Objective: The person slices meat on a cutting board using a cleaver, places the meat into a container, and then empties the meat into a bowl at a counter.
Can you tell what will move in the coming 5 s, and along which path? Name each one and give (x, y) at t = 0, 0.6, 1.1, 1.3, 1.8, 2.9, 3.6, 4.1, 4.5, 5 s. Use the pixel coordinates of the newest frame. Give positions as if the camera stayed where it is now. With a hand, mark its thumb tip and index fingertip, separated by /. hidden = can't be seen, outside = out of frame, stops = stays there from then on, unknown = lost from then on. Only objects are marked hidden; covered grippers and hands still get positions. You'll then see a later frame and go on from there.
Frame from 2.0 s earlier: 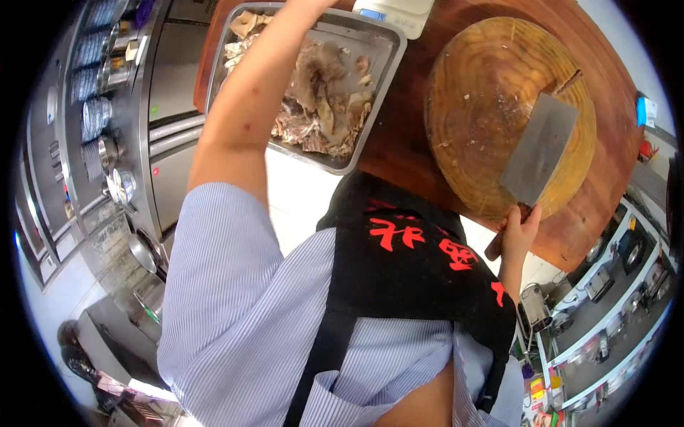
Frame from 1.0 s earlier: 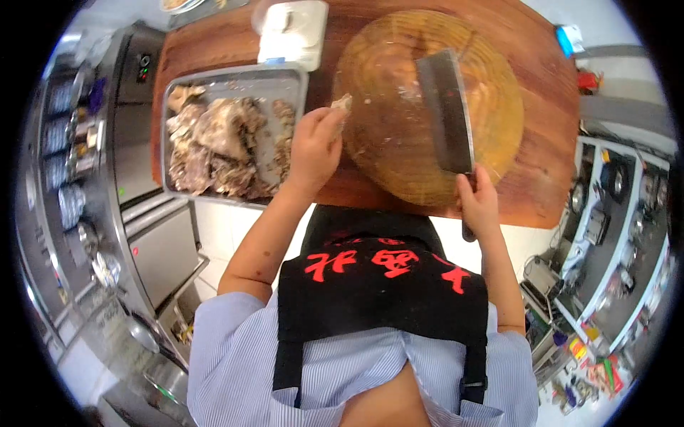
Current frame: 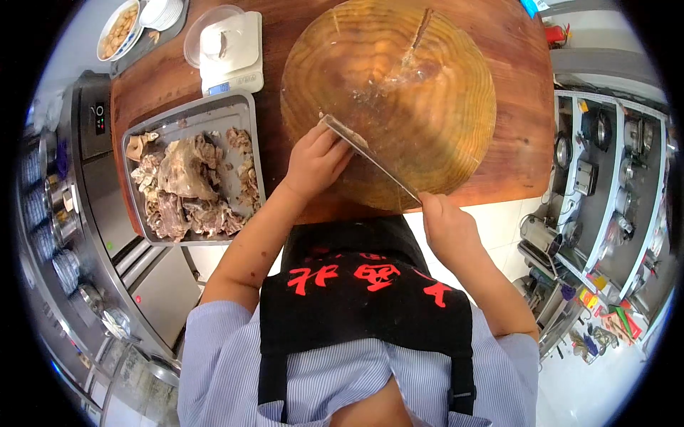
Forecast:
steel cleaver: (373, 160) (335, 123) (368, 155) (341, 138) (416, 111) (424, 113) (430, 118) (437, 114) (442, 112) (444, 116)
large cooked meat slab: (189, 168) (189, 168) (189, 168) (189, 168) (189, 168) (176, 140) (187, 148) stops
small pale meat piece: (344, 132) (348, 134) (343, 132) (338, 128) (352, 152) hidden hidden hidden hidden hidden
dark fatty meat piece: hidden hidden hidden hidden hidden (219, 197) (219, 197) (219, 197) (203, 195) (182, 189)
left hand: (348, 150)/(354, 139) (346, 150)/(349, 138) (346, 149)/(350, 138) (345, 149)/(348, 137) (337, 150)/(335, 143) (172, 171)/(158, 171) (246, 238)/(247, 245) (216, 234)/(191, 234) (188, 220)/(181, 217) (185, 220)/(167, 219)
right hand: (430, 215)/(426, 199) (396, 169)/(392, 158) (430, 204)/(426, 194) (403, 183)/(397, 171) (443, 167)/(447, 155) (440, 166)/(450, 153) (450, 169)/(460, 146) (453, 166)/(462, 158) (454, 166)/(464, 157) (449, 171)/(460, 154)

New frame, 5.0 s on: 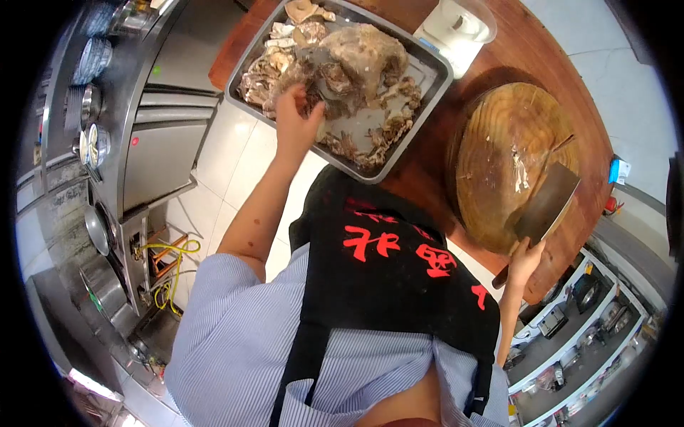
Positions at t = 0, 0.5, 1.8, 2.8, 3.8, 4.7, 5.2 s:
steel cleaver: (547, 204) (547, 205) (527, 183) (532, 183) (535, 183) (512, 196) (509, 181)
thin meat strip: hidden hidden hidden (337, 112) (515, 157) (514, 166) (514, 163)
dark fatty meat piece: (325, 81) (323, 63) stops
left hand: (323, 106)/(302, 88) (341, 125)/(337, 124) (329, 109)/(333, 100) (334, 109)/(347, 109) (509, 161)/(518, 152) (504, 175)/(516, 171) (504, 175)/(515, 170)
right hand: (528, 238)/(538, 233) (527, 237)/(533, 236) (526, 225)/(530, 218) (525, 224)/(530, 224) (528, 225)/(533, 223) (516, 253)/(523, 238) (514, 236)/(518, 228)

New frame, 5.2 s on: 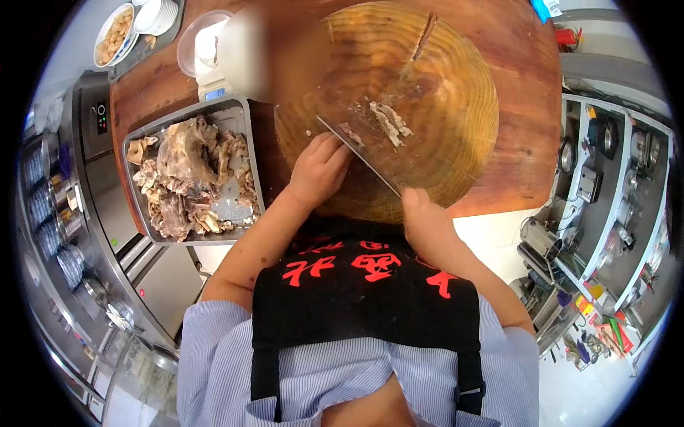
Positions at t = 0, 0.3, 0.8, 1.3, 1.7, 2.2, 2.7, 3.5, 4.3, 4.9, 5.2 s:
steel cleaver: (360, 157) (376, 128) (387, 137) (388, 135) (384, 135) (389, 135) (385, 135) (385, 123) stops
large cooked meat slab: (190, 152) (190, 152) (190, 152) (186, 150) (189, 147) (193, 148) (186, 216) (327, 162) (305, 140) (323, 144) (244, 143)
thin meat strip: (347, 137) (357, 163) (236, 206) hidden hidden hidden hidden hidden hidden hidden hidden
left hand: (346, 158)/(352, 145) (346, 164)/(349, 157) (239, 214)/(223, 205) (192, 176)/(200, 179) (175, 165)/(198, 175) (180, 157)/(185, 163) (171, 202)/(180, 184) (321, 184)/(297, 138) (302, 164)/(308, 148) (302, 146)/(293, 122) (210, 156)/(214, 143)
right hand: (409, 211)/(408, 199) (414, 178)/(416, 165) (416, 188)/(419, 177) (414, 192)/(419, 178) (408, 192)/(413, 174) (412, 191)/(416, 174) (413, 188)/(418, 175) (417, 177)/(420, 168) (417, 176)/(419, 165) stops

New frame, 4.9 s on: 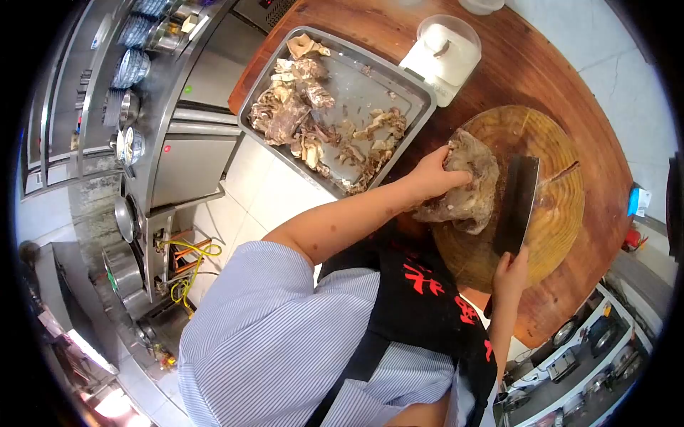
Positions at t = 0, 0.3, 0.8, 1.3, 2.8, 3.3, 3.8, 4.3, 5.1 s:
steel cleaver: (516, 207) (516, 206) (515, 206) (513, 206) (519, 209) (496, 216) (493, 210) (491, 214) (482, 236)
large cooked meat slab: (468, 184) (426, 131) (368, 104) stops
fist-sized meat chunk: (308, 69) (308, 69) (308, 69) (311, 93) (464, 187) (464, 192) (463, 206) (457, 203) (467, 200)
left hand: (468, 173)/(468, 152) (412, 115)/(407, 109) (324, 102)/(321, 85) (312, 109)/(304, 80) (471, 197)/(473, 173) (473, 182)/(471, 188) (463, 216)/(484, 199) (468, 212)/(479, 194) (473, 211)/(475, 200)
right hand: (508, 253)/(514, 245) (507, 254)/(515, 246) (504, 255)/(513, 250) (502, 254)/(512, 248) (508, 264)/(516, 255) (492, 271)/(498, 264) (494, 267)/(498, 258) (499, 281)/(505, 266) (486, 307)/(498, 291)

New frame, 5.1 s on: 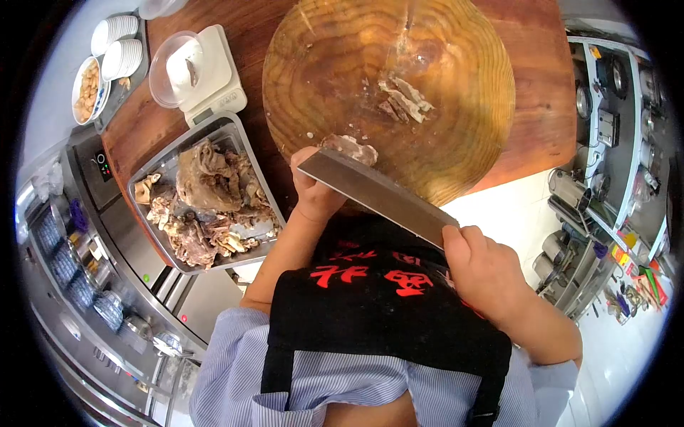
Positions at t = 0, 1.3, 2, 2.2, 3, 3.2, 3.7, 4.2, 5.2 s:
steel cleaver: (378, 196) (360, 169) (306, 128) (341, 144) (378, 185) (368, 179) (361, 171) (352, 161) (381, 189)
right hand: (454, 257)/(452, 233) (440, 229)/(439, 213) (388, 169)/(387, 160) (422, 185)/(418, 175) (459, 246)/(458, 227) (451, 239)/(448, 218) (443, 222)/(441, 210) (433, 206)/(432, 195) (465, 245)/(465, 228)

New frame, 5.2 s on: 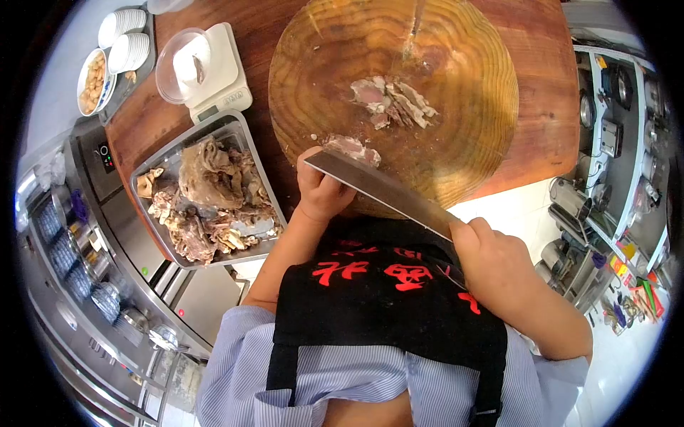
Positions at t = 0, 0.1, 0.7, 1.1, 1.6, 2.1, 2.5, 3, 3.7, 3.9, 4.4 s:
steel cleaver: (383, 193) (381, 190) (367, 181) (365, 175) (357, 167) (323, 142) (389, 170) (394, 208) (374, 185) (370, 180) (372, 174)
fist-sized meat chunk: (351, 151) (350, 150) (352, 151) (350, 148) (349, 144) (348, 167) (347, 159) (352, 152) (356, 149) stops
right hand: (462, 252)/(464, 235) (460, 252)/(464, 235) (447, 235)/(448, 224) (447, 229)/(446, 217) (437, 213)/(436, 204) (409, 178)/(402, 167) (462, 227)/(458, 209) (463, 266)/(465, 246) (449, 242)/(449, 229) (447, 236)/(449, 227) (444, 220)/(445, 211)

